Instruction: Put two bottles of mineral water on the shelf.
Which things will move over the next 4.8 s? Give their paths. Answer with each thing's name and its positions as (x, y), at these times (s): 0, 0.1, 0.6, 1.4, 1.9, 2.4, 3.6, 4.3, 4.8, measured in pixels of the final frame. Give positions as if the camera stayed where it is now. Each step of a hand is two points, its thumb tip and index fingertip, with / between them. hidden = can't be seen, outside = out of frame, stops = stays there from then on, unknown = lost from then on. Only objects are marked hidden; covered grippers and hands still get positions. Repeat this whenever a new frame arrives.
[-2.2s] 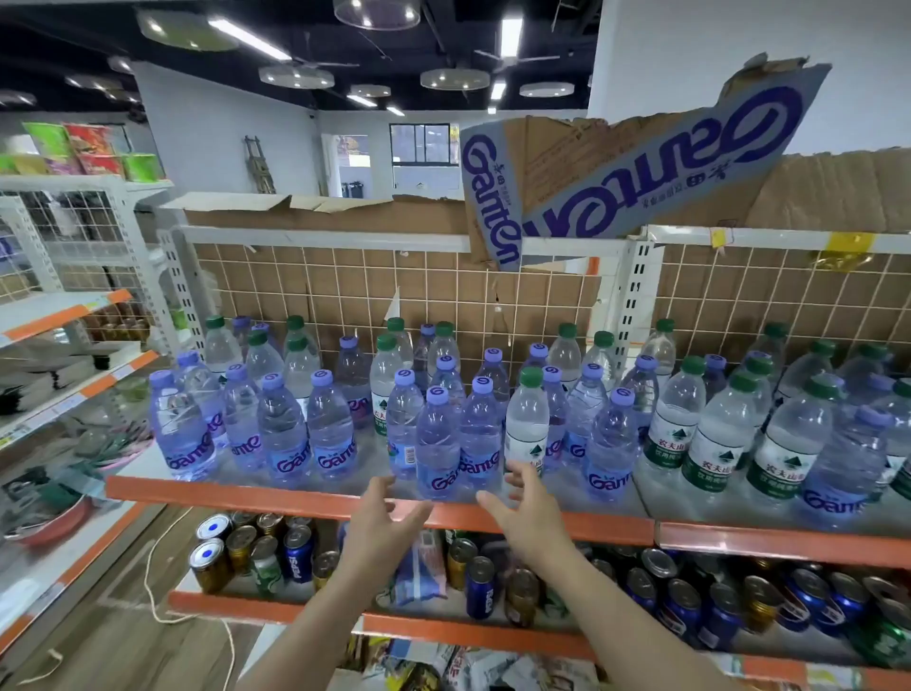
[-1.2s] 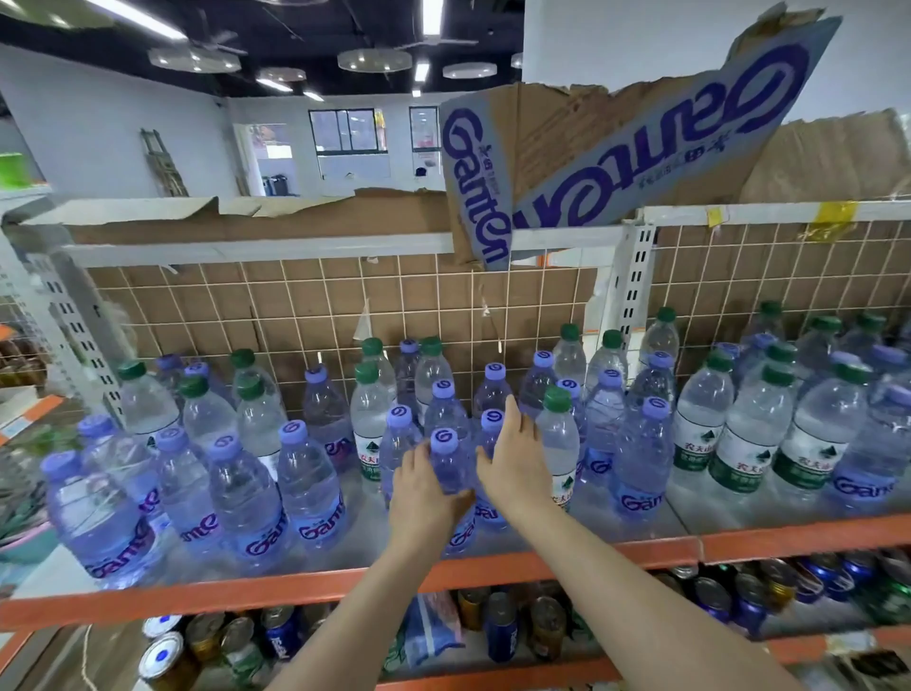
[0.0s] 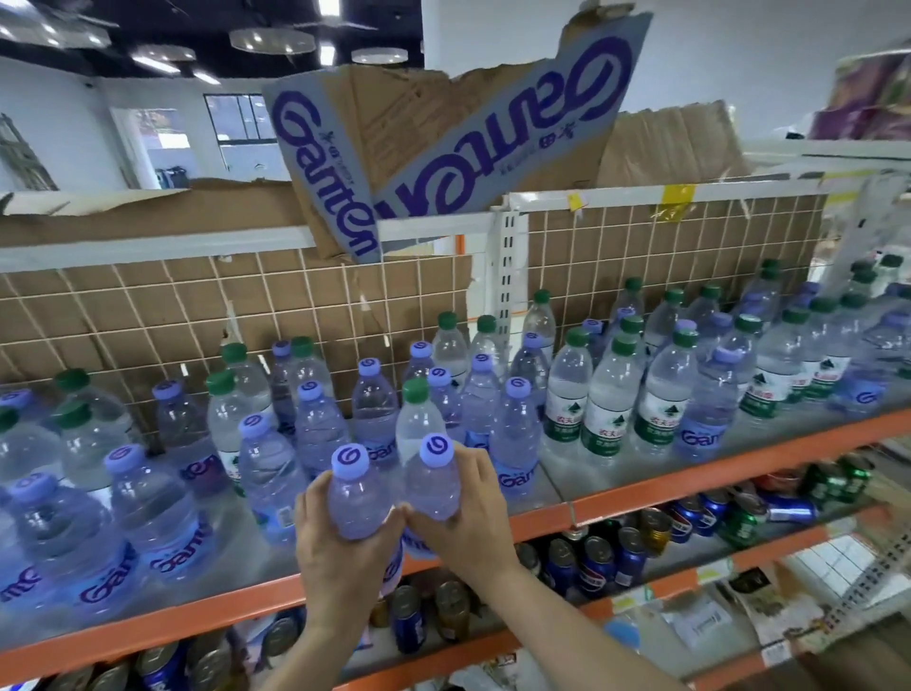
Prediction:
purple-capped Ganten water bottle: (362, 510) (422, 503) (735, 475) (870, 370) (869, 359) (859, 353) (878, 346) (893, 366) (893, 366)
purple-capped Ganten water bottle: (431, 489) (494, 484) (846, 456) outside outside outside outside stops
green-capped Nongfu water bottle: hidden hidden (790, 350) (790, 350) (790, 350) (790, 350) (790, 350) (799, 352) (855, 269)
green-capped Nongfu water bottle: hidden hidden hidden hidden (902, 333) (902, 333) (902, 333) (908, 326) outside
left hand: (400, 511)/(349, 474) (463, 505)/(406, 468) (756, 478)/(726, 447) (899, 379)/(851, 358) (879, 366)/(840, 344) (865, 363)/(829, 343) (886, 348)/(826, 331) (858, 300)/(851, 306) outside
right hand: (399, 503)/(430, 450) (455, 501)/(484, 443) (747, 468)/(774, 413) (909, 373)/outside outside outside outside (905, 288)/(903, 289) outside

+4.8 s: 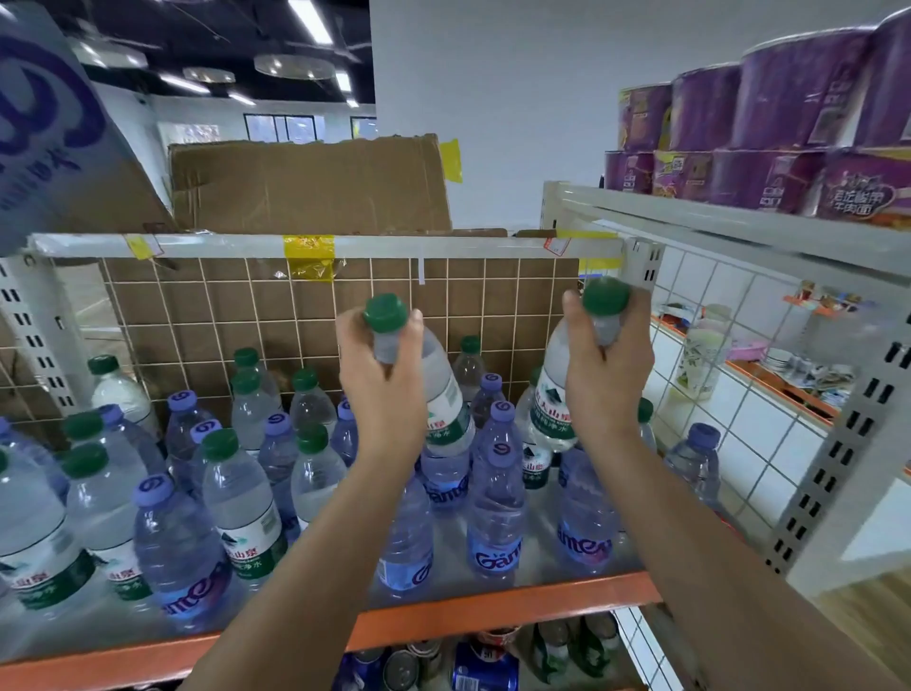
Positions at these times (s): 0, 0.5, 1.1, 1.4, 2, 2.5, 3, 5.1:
green-capped Nongfu water bottle: (424, 378) (215, 381) outside outside outside outside outside hidden
green-capped Nongfu water bottle: (569, 370) (416, 348) outside outside outside outside outside hidden
left hand: (414, 314)/(397, 312) (136, 293)/(100, 303) outside outside outside outside outside outside
right hand: (570, 293)/(592, 291) (438, 242)/(461, 241) outside outside outside outside outside outside

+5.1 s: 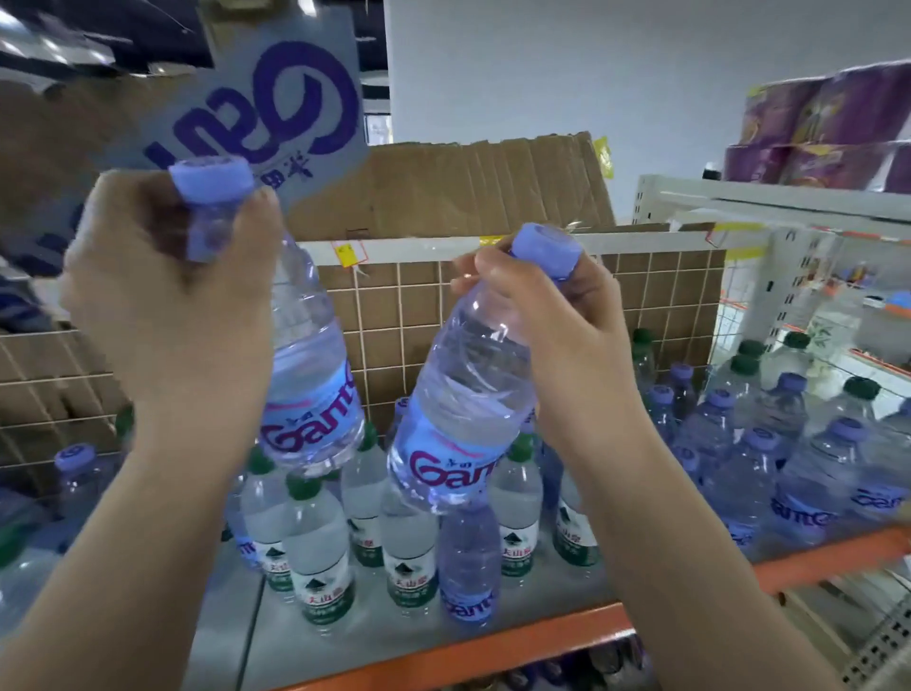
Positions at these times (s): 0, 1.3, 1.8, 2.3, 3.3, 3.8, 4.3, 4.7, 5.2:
purple-capped Ganten water bottle: (292, 335) (619, 320) (602, 358) (594, 370) hidden hidden hidden hidden hidden
purple-capped Ganten water bottle: (474, 378) (706, 324) (679, 370) (675, 381) hidden hidden hidden hidden hidden
green-capped Nongfu water bottle: hidden (624, 381) (624, 381) (624, 381) (625, 368) (633, 265) (152, 383) outside (131, 601)
green-capped Nongfu water bottle: hidden (638, 363) (638, 363) (638, 363) (640, 346) (683, 243) (408, 276) (138, 463) (204, 559)
left hand: (275, 172)/(243, 185) (606, 284)/(589, 286) (593, 358)/(580, 350) (589, 369)/(582, 358) (644, 337)/(623, 340) (625, 174)/(617, 190) outside outside (122, 516)/(80, 542)
right hand: (479, 265)/(472, 279) (694, 273)/(700, 277) (669, 345)/(683, 343) (676, 368)/(677, 363) (633, 317)/(637, 314) (668, 184)/(680, 172) (414, 161)/(433, 151) (76, 334)/(102, 326) (145, 513)/(182, 490)

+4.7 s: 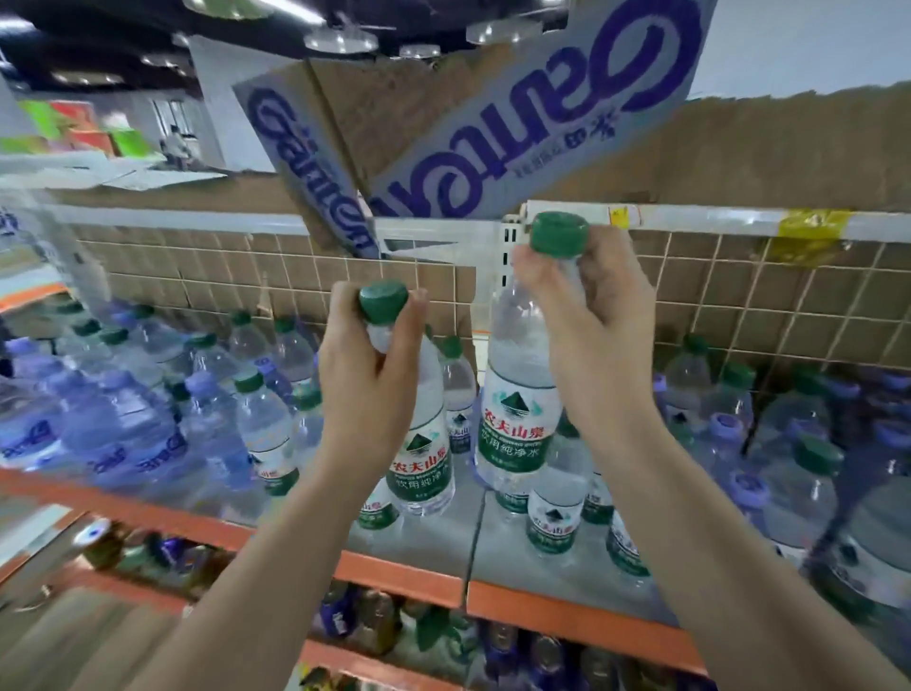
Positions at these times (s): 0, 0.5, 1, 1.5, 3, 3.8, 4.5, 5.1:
green-capped Nongfu water bottle: (411, 406) (424, 473) (423, 475) (400, 477) stops
green-capped Nongfu water bottle: (524, 363) (476, 462) (472, 467) (457, 476) stops
purple-capped Ganten water bottle: hidden (385, 371) (385, 371) (383, 384) (662, 256) outside outside outside
purple-capped Ganten water bottle: hidden (418, 389) (413, 397) (409, 404) (844, 273) outside outside outside
left hand: (417, 292)/(399, 316) (434, 407)/(410, 416) (436, 400)/(429, 392) (383, 349)/(372, 351) (661, 146)/(615, 158) outside outside outside
right hand: (520, 251)/(532, 248) (451, 409)/(476, 400) (454, 407)/(469, 388) (405, 381)/(415, 370) (876, 167)/(910, 208) outside outside outside

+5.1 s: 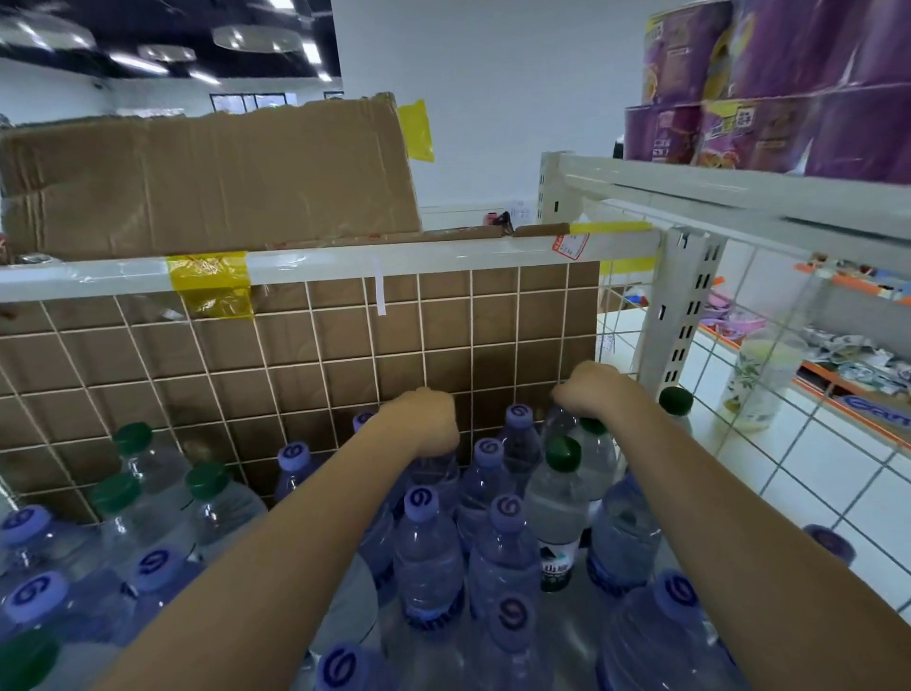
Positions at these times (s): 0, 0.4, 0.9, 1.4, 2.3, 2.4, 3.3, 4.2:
purple-capped Ganten water bottle: (436, 470) (426, 448) (426, 448) hidden hidden hidden hidden hidden
green-capped Nongfu water bottle: (557, 510) (559, 523) (544, 457) (232, 395) outside outside outside hidden
green-capped Nongfu water bottle: (595, 459) (597, 468) (592, 420) (380, 355) hidden hidden outside hidden
left hand: (450, 430)/(441, 425) (591, 484)/(580, 438) (553, 377)/(524, 381) (182, 250)/(121, 299) unknown
right hand: (553, 412)/(571, 409) (595, 423)/(607, 428) (574, 348)/(599, 349) (397, 177)/(460, 179) unknown

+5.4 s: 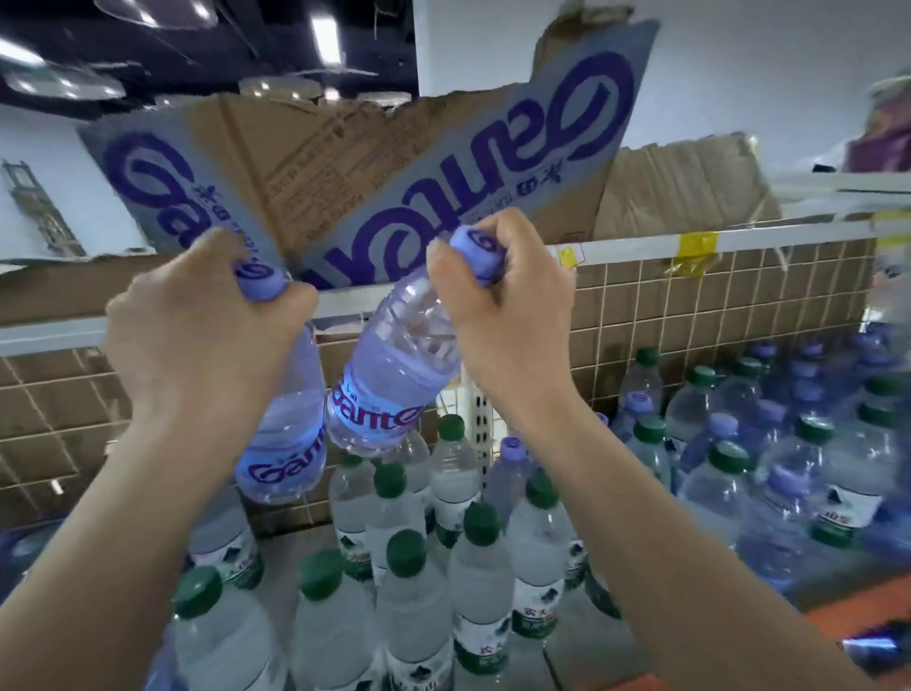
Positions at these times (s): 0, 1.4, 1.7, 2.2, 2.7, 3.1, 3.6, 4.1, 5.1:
purple-capped Ganten water bottle: (282, 399) (750, 305) (714, 355) (692, 382) (706, 381) (706, 381) (706, 381) (706, 381) hidden
purple-capped Ganten water bottle: (403, 353) (898, 264) (879, 276) (842, 285) (823, 270) (765, 302) (703, 403) (707, 410) hidden
green-capped Nongfu water bottle: hidden (684, 421) (684, 421) (684, 421) (687, 413) (725, 310) (724, 315) (764, 312) outside
left hand: (300, 276)/(255, 297) (745, 251)/(729, 254) (710, 324)/(702, 323) (701, 374)/(686, 378) (702, 378)/(686, 377) (728, 239)/(714, 247) (732, 229)/(709, 244) (756, 227)/(757, 245) outside
right hand: (437, 247)/(473, 270) outside (889, 220)/(907, 226) (840, 233)/(854, 239) (829, 217)/(832, 227) (755, 251)/(765, 256) (686, 385)/(678, 370) (738, 385)/(716, 365) unknown

